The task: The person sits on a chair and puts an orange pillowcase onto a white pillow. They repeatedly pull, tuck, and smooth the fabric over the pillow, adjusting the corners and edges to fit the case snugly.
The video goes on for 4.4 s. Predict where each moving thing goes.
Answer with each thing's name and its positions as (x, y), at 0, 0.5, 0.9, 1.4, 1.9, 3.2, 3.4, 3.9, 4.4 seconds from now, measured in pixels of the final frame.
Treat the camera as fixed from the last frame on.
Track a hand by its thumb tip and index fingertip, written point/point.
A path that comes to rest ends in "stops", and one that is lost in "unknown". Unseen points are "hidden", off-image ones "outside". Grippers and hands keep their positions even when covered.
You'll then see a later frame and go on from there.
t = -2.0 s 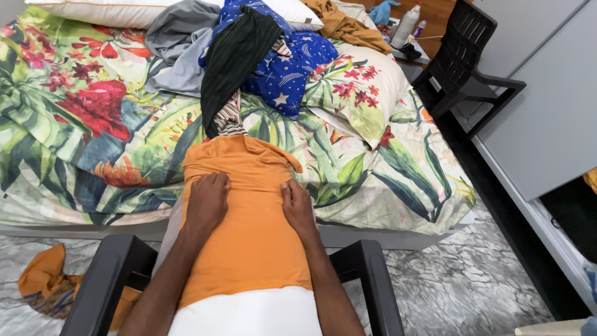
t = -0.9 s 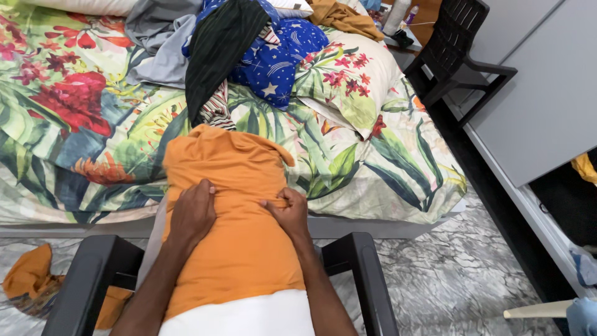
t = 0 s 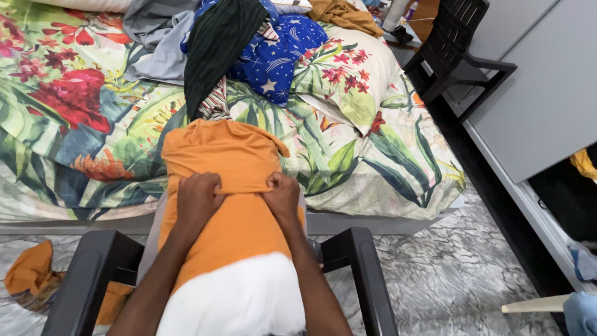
white pillow: (235, 294) (240, 297) (239, 300) (243, 292) (239, 296) (248, 284) (248, 284) (249, 291) (254, 301)
left hand: (225, 186)/(217, 185) (226, 207)/(224, 208) (225, 202)/(219, 204) (220, 205)/(219, 201) (225, 204)/(223, 201) (252, 202)/(250, 199) (247, 200)/(247, 195) (256, 207)/(245, 203) (253, 235)/(238, 237)
right hand: (263, 185)/(271, 186) (256, 207)/(262, 203) (264, 196)/(270, 198) (269, 193)/(271, 197) (267, 204)/(269, 200) (278, 191)/(279, 194) (272, 195)/(274, 196) (269, 207)/(276, 209) (255, 235)/(278, 235)

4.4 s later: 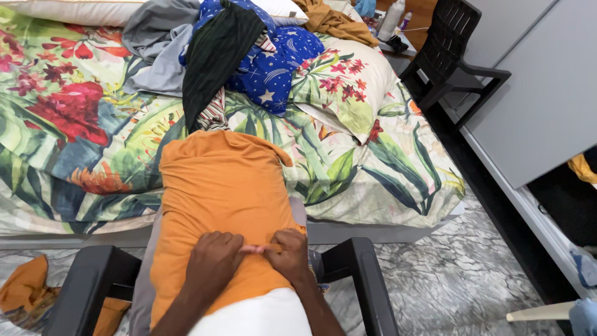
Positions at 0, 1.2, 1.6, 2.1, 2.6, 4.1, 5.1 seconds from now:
orange pillowcase with elephant print: (227, 217) (232, 217) (230, 216) (230, 219) (233, 223) (231, 225) (232, 233)
white pillow: (252, 315) (243, 323) (255, 323) (225, 326) (219, 328) (247, 321) (249, 327)
left hand: (251, 247)/(235, 249) (223, 254)/(210, 240) (245, 309)/(230, 261) (251, 206)/(242, 177) (247, 204)/(237, 179) (216, 162)/(206, 154) (212, 172)/(203, 186)
right hand: (253, 247)/(276, 246) (279, 242)/(293, 255) (271, 292)/(276, 262) (253, 282)/(261, 286) (230, 324)/(258, 314) (237, 163)/(241, 154) (246, 190)/(261, 186)

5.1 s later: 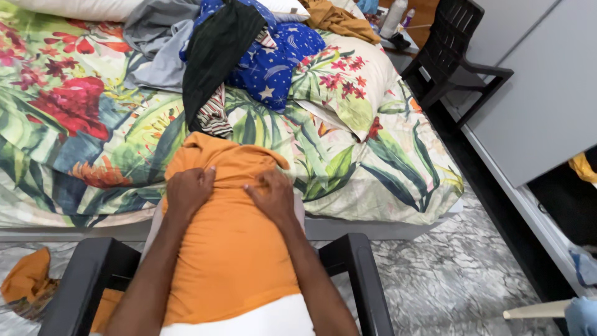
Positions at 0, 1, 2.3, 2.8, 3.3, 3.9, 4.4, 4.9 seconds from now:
white pillow: (247, 321) (245, 320) (235, 319) (241, 317) (244, 318) (240, 313) (245, 313) (244, 318)
left hand: (212, 169)/(203, 183) (194, 177)/(188, 182) (200, 161)/(198, 166) (224, 176)/(215, 171) (217, 172)/(206, 183) (215, 184)/(205, 168) (221, 173)/(207, 168) (202, 169)/(196, 181)
right hand: (245, 186)/(260, 183) (259, 186)/(282, 201) (245, 171)/(247, 172) (237, 186)/(250, 184) (240, 181)/(254, 185) (243, 185)/(252, 161) (241, 175)/(256, 189) (252, 182)/(259, 178)

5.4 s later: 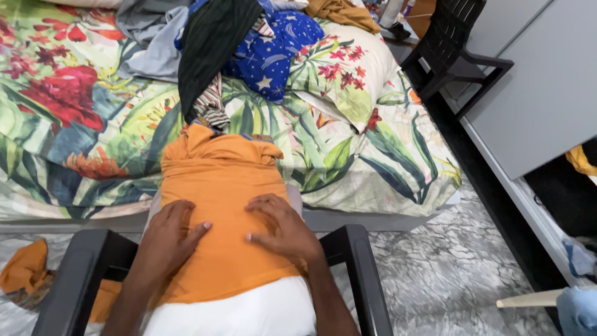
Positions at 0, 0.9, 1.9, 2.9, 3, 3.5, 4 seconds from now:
orange pillowcase with elephant print: (225, 215) (214, 173) (214, 160) (235, 165) (237, 164) (239, 161) (227, 161)
white pillow: (236, 312) (223, 286) (259, 243) (218, 272) (222, 270) (237, 262) hidden
left hand: (204, 223)/(189, 207) (179, 140)/(177, 133) (257, 165)/(247, 142) (307, 268)/(309, 264) (305, 272)/(305, 267) (248, 235)/(240, 219) (249, 244)/(241, 233)
right hand: (248, 241)/(249, 214) (285, 213)/(275, 203) (295, 192)/(291, 185) (254, 251)/(255, 237) (253, 247)/(253, 233) (274, 206)/(281, 195) (249, 228)/(254, 216)

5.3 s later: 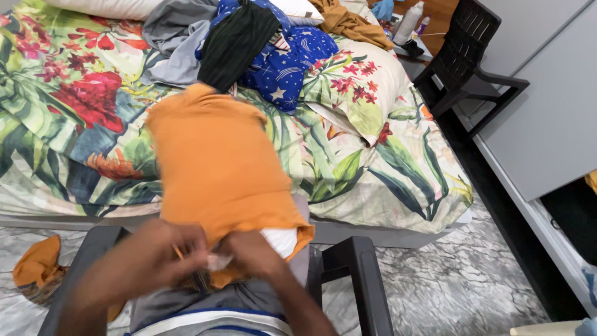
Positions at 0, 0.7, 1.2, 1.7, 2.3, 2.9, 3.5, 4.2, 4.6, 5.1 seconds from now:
orange pillowcase with elephant print: (221, 177) (215, 175) (217, 182) (224, 188) (259, 226) (225, 175) (222, 184) stops
white pillow: (275, 242) (243, 252) (234, 267) (223, 284) (339, 280) (348, 202) hidden hidden hidden hidden
left hand: (213, 262)/(197, 256) (230, 235)/(232, 230) (260, 180)/(248, 146) (236, 134)/(211, 109) (201, 160)/(194, 165) (109, 142)/(111, 141) (145, 154)/(124, 156) (120, 152)/(76, 145) (287, 198)/(272, 170) (274, 208)/(257, 174)
right hand: (226, 267)/(213, 249) (249, 237)/(255, 224) (231, 241)/(251, 246) (235, 283)/(265, 276) (348, 219)/(354, 238) (364, 113)/(347, 124) (298, 150)/(310, 158) (317, 152)/(325, 157) (319, 162)/(327, 168) (320, 167)/(325, 169)

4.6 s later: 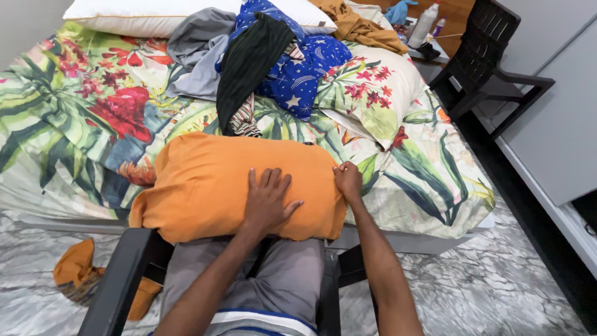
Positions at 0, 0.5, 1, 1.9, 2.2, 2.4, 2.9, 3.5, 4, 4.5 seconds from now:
orange pillowcase with elephant print: (243, 187) (242, 189) (237, 184) (273, 171) (273, 167) (275, 186) (267, 180) (263, 178) (268, 169) (242, 152)
white pillow: hidden hidden hidden (290, 258) (308, 252) (330, 264) (320, 261) (310, 252) (311, 241) (284, 221)
left hand: (302, 203)/(287, 176) (289, 212)/(273, 180) (303, 227)/(294, 192) (271, 215)/(273, 201) (279, 222)/(276, 208) (294, 263)/(291, 256) (312, 231)/(303, 227) (291, 221)/(272, 220) (281, 217)/(275, 212) (244, 210)/(244, 205)
right hand: (333, 168)/(341, 174) (333, 173)/(338, 175) (334, 150)/(340, 149) (289, 249)/(291, 231) (314, 239)/(313, 209) (294, 225)/(291, 186) (289, 200)/(287, 179) (324, 180)/(328, 175) (338, 149)/(342, 147) (304, 182)/(302, 173)

